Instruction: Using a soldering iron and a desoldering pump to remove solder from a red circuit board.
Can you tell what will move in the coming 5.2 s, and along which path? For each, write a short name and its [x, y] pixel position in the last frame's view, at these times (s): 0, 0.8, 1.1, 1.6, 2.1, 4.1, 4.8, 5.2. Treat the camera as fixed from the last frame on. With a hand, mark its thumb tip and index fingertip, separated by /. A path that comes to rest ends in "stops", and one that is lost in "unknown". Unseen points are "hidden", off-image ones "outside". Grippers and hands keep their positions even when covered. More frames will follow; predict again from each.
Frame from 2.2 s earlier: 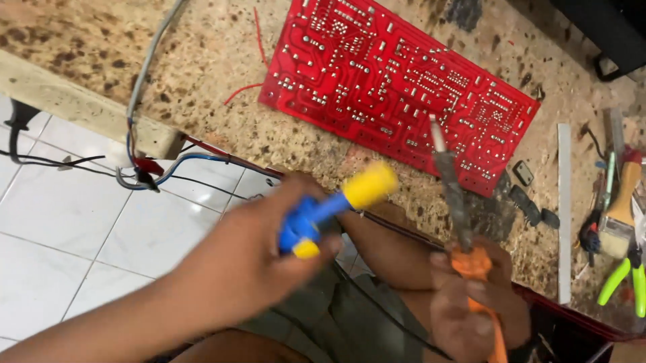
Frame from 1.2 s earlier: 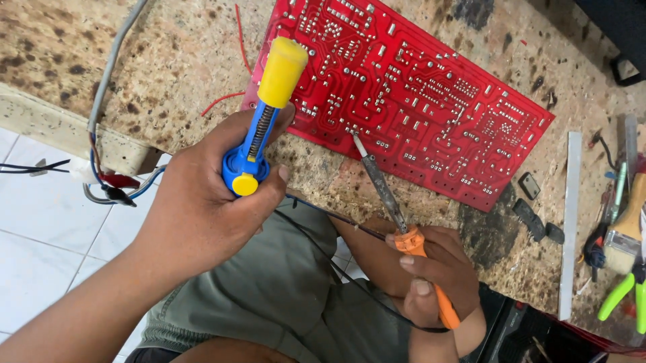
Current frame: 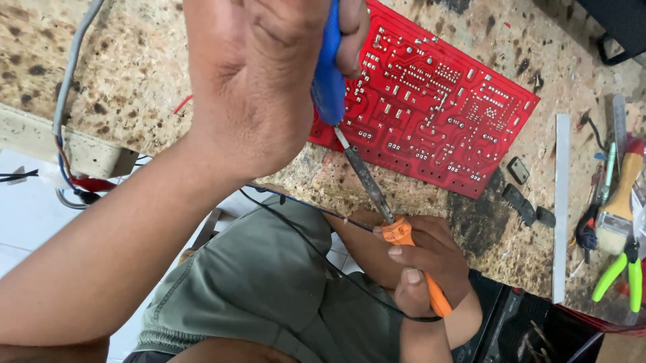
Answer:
orange-handled soldering iron: [393, 224] [503, 274] [398, 335] [364, 288] [394, 221] [396, 221] [456, 218] [425, 351]
blue and yellow desoldering pump: [327, 50] [246, 336] outside [271, 314] [255, 194] [249, 22] [128, 151] outside
left hand: [305, 13]/[343, 42] outside/[264, 320] outside/[276, 347] [322, 326]/[339, 309] [285, 206]/[291, 126] [229, 13]/[289, 17] [269, 246]/[251, 171] outside/[282, 344]
right hand: [417, 269]/[391, 251] outside/[508, 322] outside outside/[389, 326] [417, 271]/[399, 245] [424, 268]/[396, 248] [484, 277]/[468, 247] outside

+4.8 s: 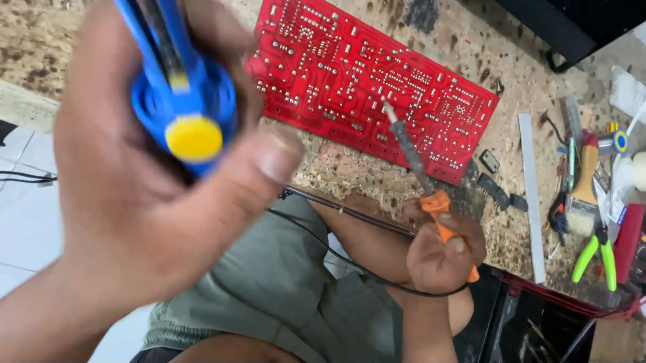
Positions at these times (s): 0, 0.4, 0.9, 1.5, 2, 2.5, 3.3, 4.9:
orange-handled soldering iron: [431, 196] [405, 293] [388, 275] [491, 229] [387, 200] [381, 207] [373, 211] [413, 206]
blue and yellow desoldering pump: [184, 101] [277, 336] [293, 301] [209, 144] [229, 124] [242, 128] [214, 123] [230, 11]
red circuit board: [369, 86] [369, 86] [369, 86] [367, 85] [379, 99] stops
left hand: [275, 173]/[261, 123] outside/[284, 316] [353, 333]/[354, 324] [251, 166]/[249, 123] [253, 143]/[246, 116] [248, 153]/[247, 90] [261, 129]/[233, 94] [251, 55]/[255, 9]
right hand: [459, 244]/[443, 220] [443, 355]/[424, 326] [394, 310]/[366, 272] [487, 298]/[487, 261] [411, 246]/[392, 224] [409, 243]/[389, 229] [399, 242]/[376, 231] [439, 243]/[423, 229]

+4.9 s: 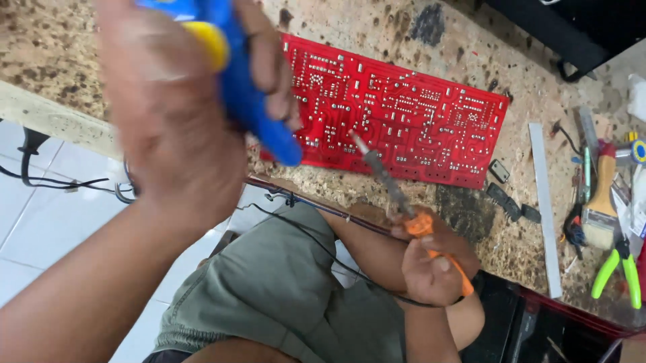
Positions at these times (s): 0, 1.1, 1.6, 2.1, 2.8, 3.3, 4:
orange-handled soldering iron: [414, 217] [419, 314] [388, 231] [375, 224] [375, 224] [377, 225] [385, 233]
blue and yellow desoldering pump: [222, 40] [283, 316] [251, 215] [252, 205] [172, 174] [250, 69] [246, 74]
left hand: [238, 78]/[247, 37] [339, 340]/[341, 333] [281, 216]/[275, 172] [280, 205]/[281, 168] [207, 165]/[212, 150] [235, 54]/[285, 77] [224, 84]/[268, 55]
right hand: [440, 255]/[424, 240] outside [408, 274]/[393, 254] [400, 258]/[380, 245] [403, 255]/[380, 246] [403, 257]/[382, 248] [416, 265]/[394, 252]

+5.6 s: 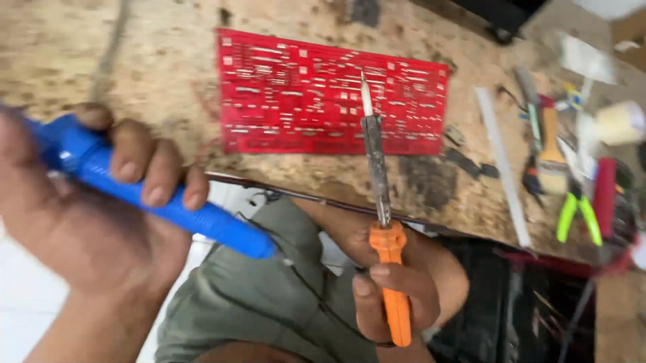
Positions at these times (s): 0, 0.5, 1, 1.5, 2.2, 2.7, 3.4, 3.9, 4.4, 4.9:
orange-handled soldering iron: [386, 224] [298, 235] [325, 209] [319, 206] [320, 207] [319, 205] [344, 212] [348, 251] [287, 245] [304, 203]
blue and yellow desoldering pump: [96, 156] outside [149, 194] [183, 190] [136, 187] [114, 57] [102, 84] [247, 335] [249, 319] [175, 210]
left hand: [26, 147]/[96, 130] outside/[4, 149] [188, 189]/[175, 155] [213, 185]/[209, 151] [181, 176]/[177, 160] [31, 36]/[149, 72] [190, 121]/[182, 83] outside/[249, 319] [282, 320]/[285, 313] [206, 209]/[198, 160]
right hand: [366, 285]/[378, 272] [272, 276]/[294, 283] [348, 247]/[331, 235] [343, 230]/[325, 227] [344, 229]/[324, 227] [343, 226]/[322, 225] [372, 237]/[351, 230] [378, 298]/[367, 276] [326, 299]/[308, 282] [331, 234]/[309, 224]

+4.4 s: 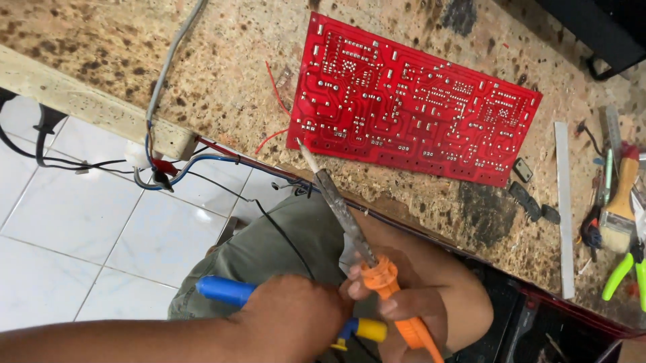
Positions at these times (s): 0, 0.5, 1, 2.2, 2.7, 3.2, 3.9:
orange-handled soldering iron: [374, 267] [382, 214] [374, 213] [378, 214] [379, 213] [380, 211] [431, 293]
blue and yellow desoldering pump: [293, 310] [261, 196] [260, 190] [153, 44] [228, 18] [261, 14] [296, 335]
left hand: [326, 322]/[328, 314] [289, 200]/[294, 149] [282, 193]/[295, 148] [147, 104]/[230, 90] [184, 41]/[271, 57] [262, 62]/[273, 5] outside/[298, 319]
right hand: [419, 347]/[390, 313] [410, 257]/[383, 237] [402, 253]/[377, 239] [406, 251]/[379, 238] [407, 250]/[381, 240] [410, 253]/[383, 236] outside/[447, 333]

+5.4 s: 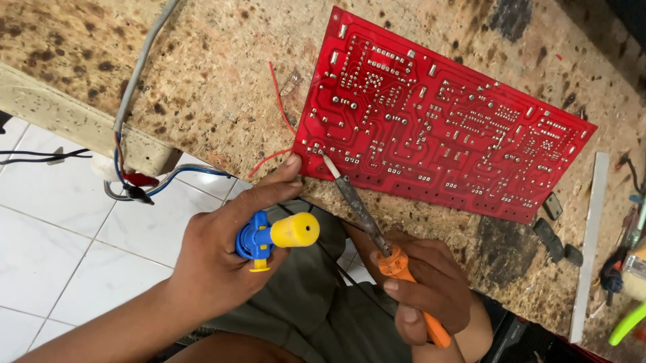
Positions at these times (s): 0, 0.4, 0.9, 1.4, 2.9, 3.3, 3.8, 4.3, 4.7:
orange-handled soldering iron: [390, 256] [390, 256] [393, 253] [396, 254] [434, 303] [390, 258] stops
blue and yellow desoldering pump: [259, 236] [242, 237] hidden [196, 80] [298, 329] [263, 255] [258, 246] [144, 302] [59, 172]
right hand: [418, 308]/[390, 281] [421, 308]/[391, 282] [425, 305]/[396, 280] [428, 304]/[397, 280] outside/[440, 347] [420, 312]/[393, 285] [418, 306]/[388, 283] stops

